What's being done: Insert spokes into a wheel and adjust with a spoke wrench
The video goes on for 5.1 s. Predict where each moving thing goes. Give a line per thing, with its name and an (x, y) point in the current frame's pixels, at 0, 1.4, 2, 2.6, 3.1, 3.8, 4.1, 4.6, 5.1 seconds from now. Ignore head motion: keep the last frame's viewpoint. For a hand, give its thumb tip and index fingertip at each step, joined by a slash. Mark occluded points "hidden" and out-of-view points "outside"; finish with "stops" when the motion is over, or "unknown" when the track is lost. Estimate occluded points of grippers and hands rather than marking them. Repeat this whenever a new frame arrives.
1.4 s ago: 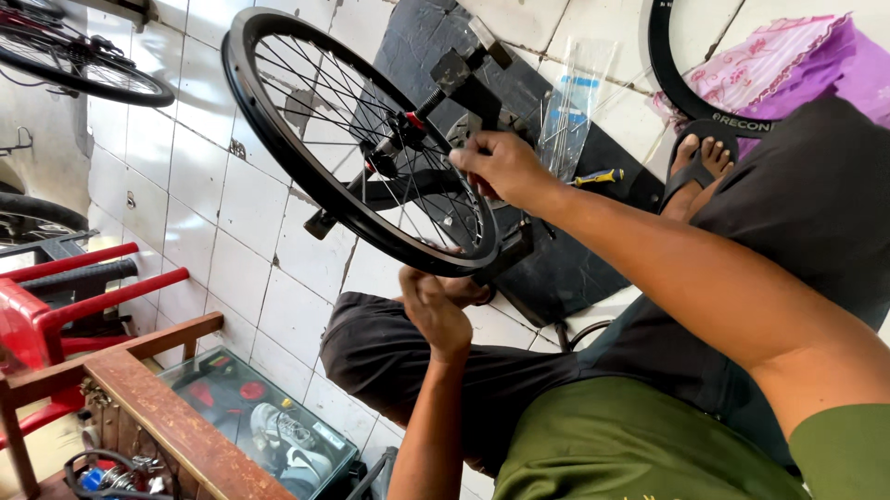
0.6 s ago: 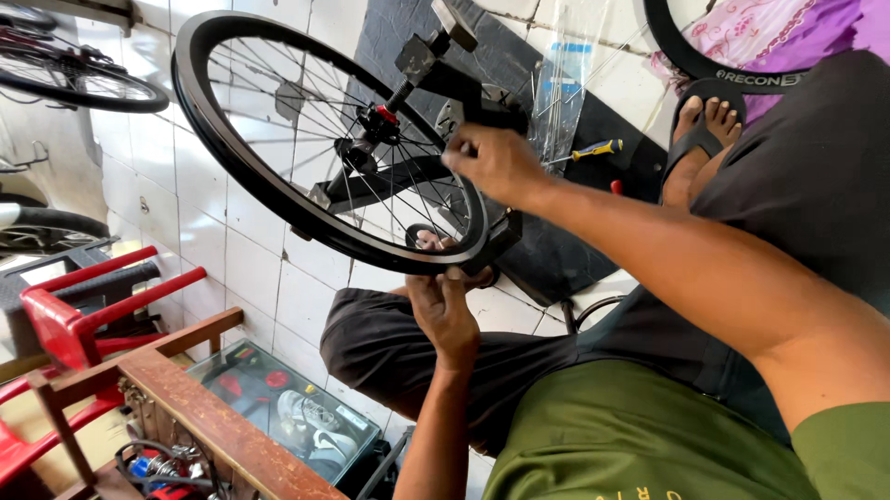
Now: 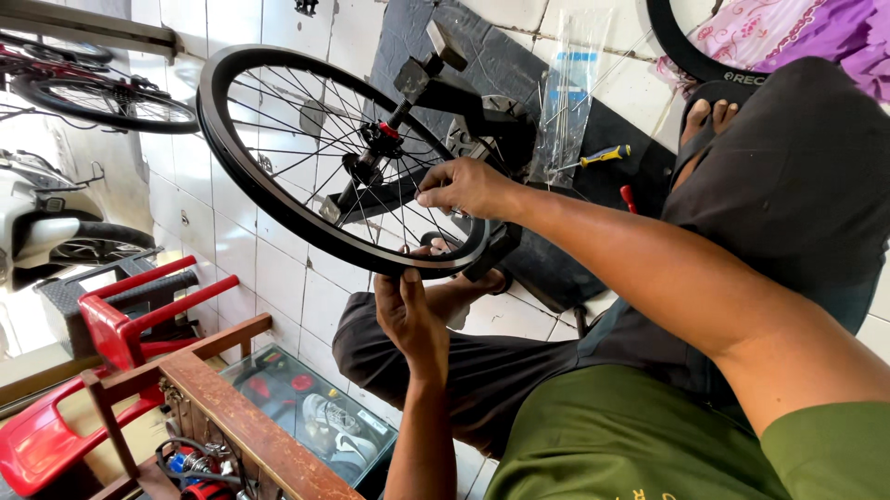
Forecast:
black spoked bicycle wheel: (348, 160) (337, 159) (348, 158) (367, 153) (382, 113) (368, 116) (374, 110) stops
small red spoke wrench: hidden (444, 218) (453, 237) (455, 209) (471, 196) hidden hidden hidden hidden
left hand: (407, 271)/(407, 257) (480, 257)/(463, 238) (471, 258)/(462, 238) (478, 252)/(463, 246) (493, 235)/(455, 211) (482, 236)/(449, 212) (497, 224)/(471, 201) (488, 240)/(447, 214) (494, 234)/(462, 210)
right hand: (417, 199)/(421, 196) (448, 213)/(434, 206) (435, 217)/(462, 214) (443, 218)/(469, 206) (450, 201)/(459, 179) (439, 204)/(463, 185) (439, 192)/(458, 189) (448, 196)/(467, 180) (449, 204)/(468, 192)

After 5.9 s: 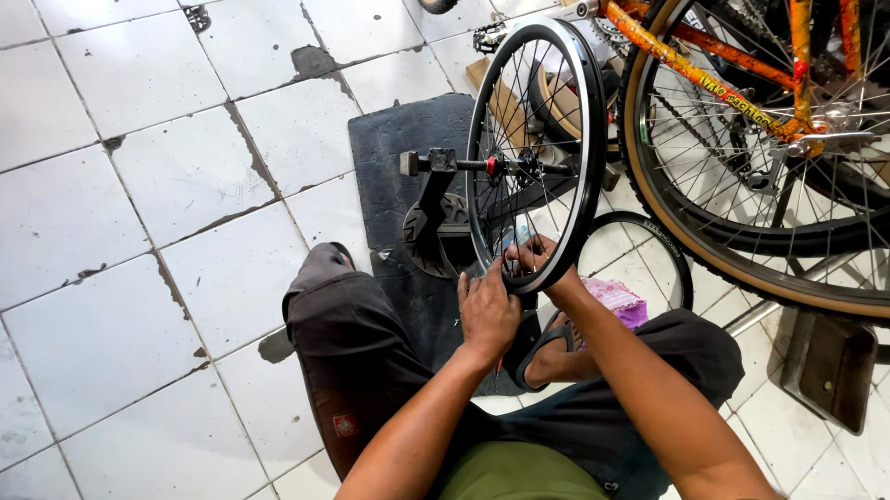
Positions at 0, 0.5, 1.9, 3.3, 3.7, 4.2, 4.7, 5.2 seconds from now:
black spoked bicycle wheel: (535, 156) (536, 158) (532, 158) (536, 156) (555, 154) (552, 162) stops
small red spoke wrench: hidden hidden hidden (534, 247) (581, 231) (581, 220) hidden hidden
left hand: (511, 297)/(501, 258) (511, 299)/(506, 265) (509, 301)/(505, 266) (517, 299)/(512, 254) (570, 246)/(555, 223) (564, 116)/(569, 113) (562, 104)/(571, 101) (567, 114)/(572, 111)
right hand: (505, 250)/(516, 254) (498, 244)/(505, 246) (499, 246)/(501, 249) (528, 220)/(532, 235) (566, 199)/(563, 208) (564, 202)/(554, 202) (556, 198)/(546, 204) (565, 151)/(558, 149)

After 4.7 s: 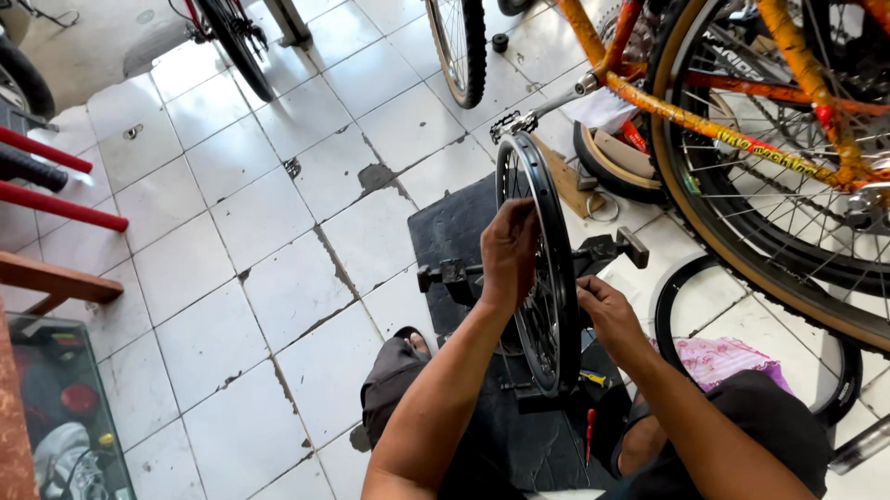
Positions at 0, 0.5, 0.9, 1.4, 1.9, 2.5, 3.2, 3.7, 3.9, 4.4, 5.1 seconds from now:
black spoked bicycle wheel: (537, 264) (539, 261) (542, 262) (540, 264) (541, 263) (540, 262) (568, 279) (561, 232) (555, 238) (543, 253) (539, 265)
long silver spoke with bent end: hidden hidden hidden hidden hidden hidden hidden hidden hidden (590, 397) (660, 356)
left hand: (536, 210)/(544, 205) (543, 218)/(547, 214) (543, 219)/(552, 216) (545, 211)/(557, 210) (549, 229)/(543, 211) (543, 223)/(548, 221) (545, 231)/(546, 218) (541, 250)/(541, 247) (561, 272)/(535, 250) (553, 285)/(551, 286) (552, 270)/(553, 272)
right hand: (572, 285)/(565, 292) (559, 246)/(553, 243) (551, 241)/(538, 242) (551, 238)/(538, 246) (545, 247)/(545, 256) (551, 239)/(537, 246) (638, 328)/(635, 337) (553, 409)/(562, 408) (546, 405)/(553, 407) (601, 369)/(599, 361) (662, 308)/(653, 290)

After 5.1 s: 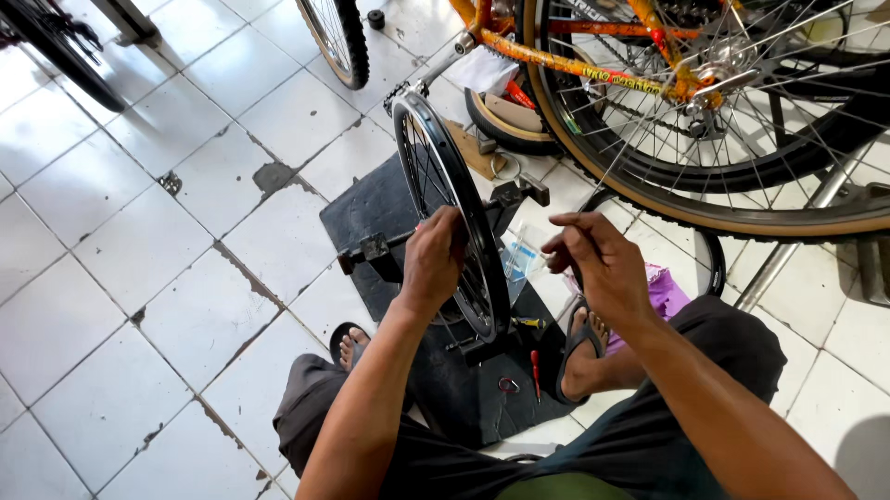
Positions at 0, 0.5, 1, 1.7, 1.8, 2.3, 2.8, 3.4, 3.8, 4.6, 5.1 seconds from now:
long silver spoke with bent end: (573, 275) (600, 215) (580, 234) (551, 258) (549, 255) (541, 205) (588, 182) (579, 158) (561, 184) (550, 196) (458, 376)
left hand: (465, 222)/(467, 224) (477, 235)/(475, 235) (477, 231)/(477, 227) (467, 237)/(472, 228) (467, 236)/(471, 227) (470, 231)/(468, 233) (475, 229)/(469, 233) (478, 231)/(471, 234) (479, 229)/(469, 232) (476, 233)/(468, 235) (464, 278)/(466, 267)
right hand: (566, 232)/(556, 218) (504, 220)/(498, 205) (504, 220)/(495, 207) (489, 223)/(485, 215) (486, 225)/(485, 219) (489, 224)/(481, 201) (489, 210)/(495, 206) (493, 206)/(495, 204) (489, 212)/(492, 198) (478, 210)/(495, 207) (512, 290)/(506, 293)

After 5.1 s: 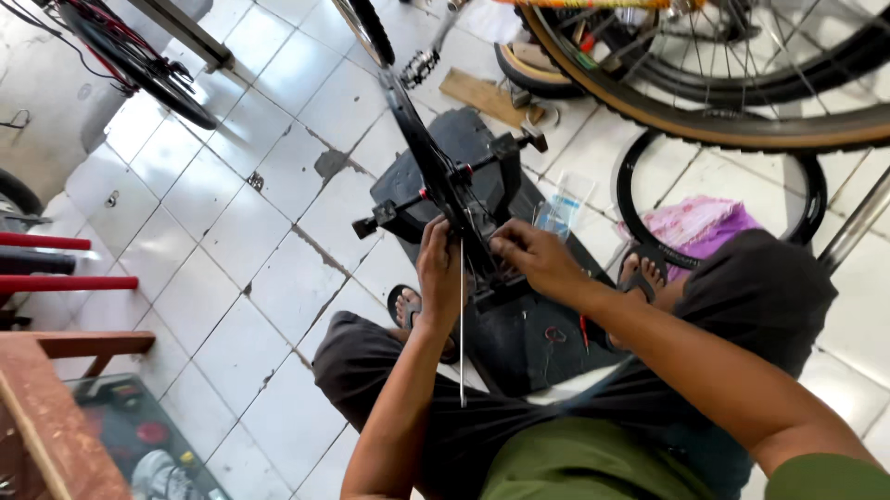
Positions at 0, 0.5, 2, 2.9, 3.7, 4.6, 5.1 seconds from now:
black spoked bicycle wheel: (442, 181) (437, 174) (431, 177) (413, 180) (426, 169) stops
small red spoke wrench: (555, 335) (555, 335) (555, 335) (558, 331) (501, 248) (504, 251) (495, 247)
long silver spoke with bent end: (462, 326) (514, 381) (511, 312) (526, 323) stops
left hand: (454, 238)/(456, 228) (448, 220)/(469, 224) (458, 208)/(471, 221) (454, 224)/(459, 229) (454, 219)/(461, 223) (453, 220)/(461, 224) (457, 214)/(465, 220)
right hand: (495, 244)/(494, 247) (504, 268)/(502, 276) (567, 246)/(566, 255) (557, 323)/(556, 325) (504, 252)/(495, 245) (491, 249)/(488, 246) (483, 255)/(482, 254)

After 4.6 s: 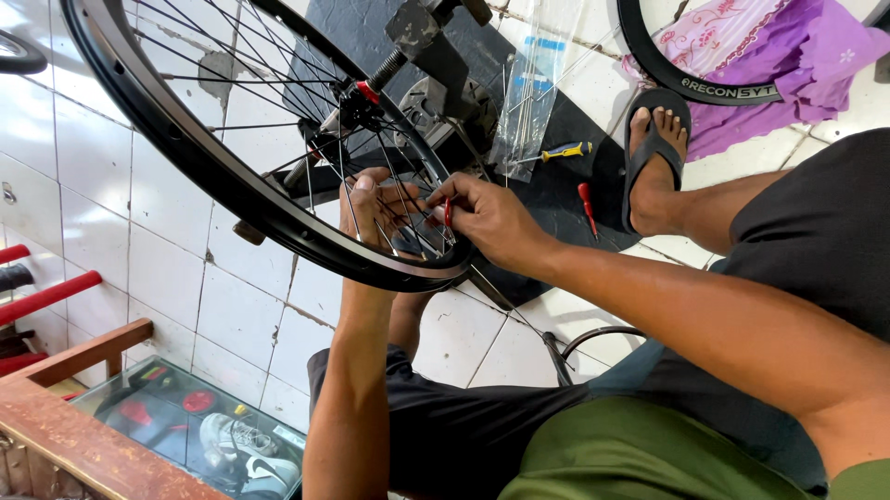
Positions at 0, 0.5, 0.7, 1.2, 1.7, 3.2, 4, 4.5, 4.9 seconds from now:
black spoked bicycle wheel: (281, 118) (284, 116) (286, 114) (333, 106) (334, 92) (349, 86) (341, 83) (333, 89) (350, 90)
left hand: (361, 182)/(379, 173) (359, 180)/(381, 170) (371, 182)/(389, 177) (375, 169)/(385, 170) (392, 146)/(408, 164) (390, 138)/(402, 150) (378, 146)/(399, 151) (378, 141)/(405, 150) (387, 152)/(403, 155)
right hand: (429, 211)/(424, 205) (418, 229)/(419, 218) (424, 222)/(431, 208) (427, 212)/(433, 213) (420, 213)/(432, 199) (430, 205)/(433, 192) (455, 188)/(455, 182) (422, 195)/(423, 177) (448, 178)/(445, 182)

